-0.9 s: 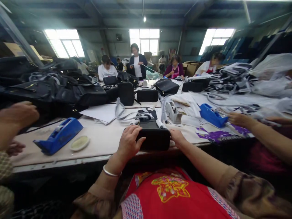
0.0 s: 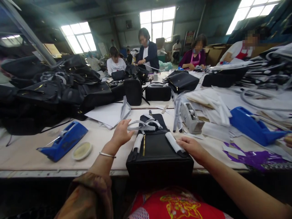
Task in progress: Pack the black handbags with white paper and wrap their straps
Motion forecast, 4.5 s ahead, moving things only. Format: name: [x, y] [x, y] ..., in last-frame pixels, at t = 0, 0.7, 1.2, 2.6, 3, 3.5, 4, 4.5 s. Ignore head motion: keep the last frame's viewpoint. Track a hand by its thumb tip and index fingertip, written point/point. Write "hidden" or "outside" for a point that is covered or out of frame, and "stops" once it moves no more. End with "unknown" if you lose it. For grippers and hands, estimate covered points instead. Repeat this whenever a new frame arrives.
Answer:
black handbag with wrapped straps: [159, 152] [158, 142] [155, 132] [158, 155] [159, 160] [160, 164] [160, 156] [156, 153]
thin white wrapping sheet: hidden hidden [203, 92] [174, 77] [149, 125] [151, 133] [154, 141] [149, 138]
left hand: [133, 132]/[133, 122] [141, 101]/[142, 98] [142, 119]/[142, 116] [140, 143]/[133, 141] [125, 161]/[125, 151] [129, 161]/[126, 150] [135, 141]/[132, 143] [128, 139]/[127, 139]
right hand: [176, 141]/[178, 147] [186, 125]/[184, 125] [195, 96]/[196, 95] [185, 110]/[182, 111] [166, 133]/[159, 136] [169, 126]/[167, 131] [168, 132]/[165, 133] [172, 137]/[170, 124]

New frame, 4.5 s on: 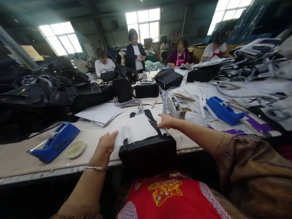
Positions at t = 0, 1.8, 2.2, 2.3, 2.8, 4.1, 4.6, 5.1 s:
black handbag with wrapped straps: [147, 143] [132, 138] stops
thin white wrapping sheet: [138, 129] [126, 121] stops
stack of stiff white paper sheets: [99, 114] [99, 114] [103, 114] [104, 114] [99, 107] [108, 97] [109, 96] [110, 106]
right hand: [158, 126]/[157, 116] [159, 121]/[159, 119] [133, 116]/[132, 116] [122, 116]/[120, 115] [108, 110]/[109, 110] [117, 100]/[118, 100] [117, 100]/[118, 101] [120, 112]/[114, 110]

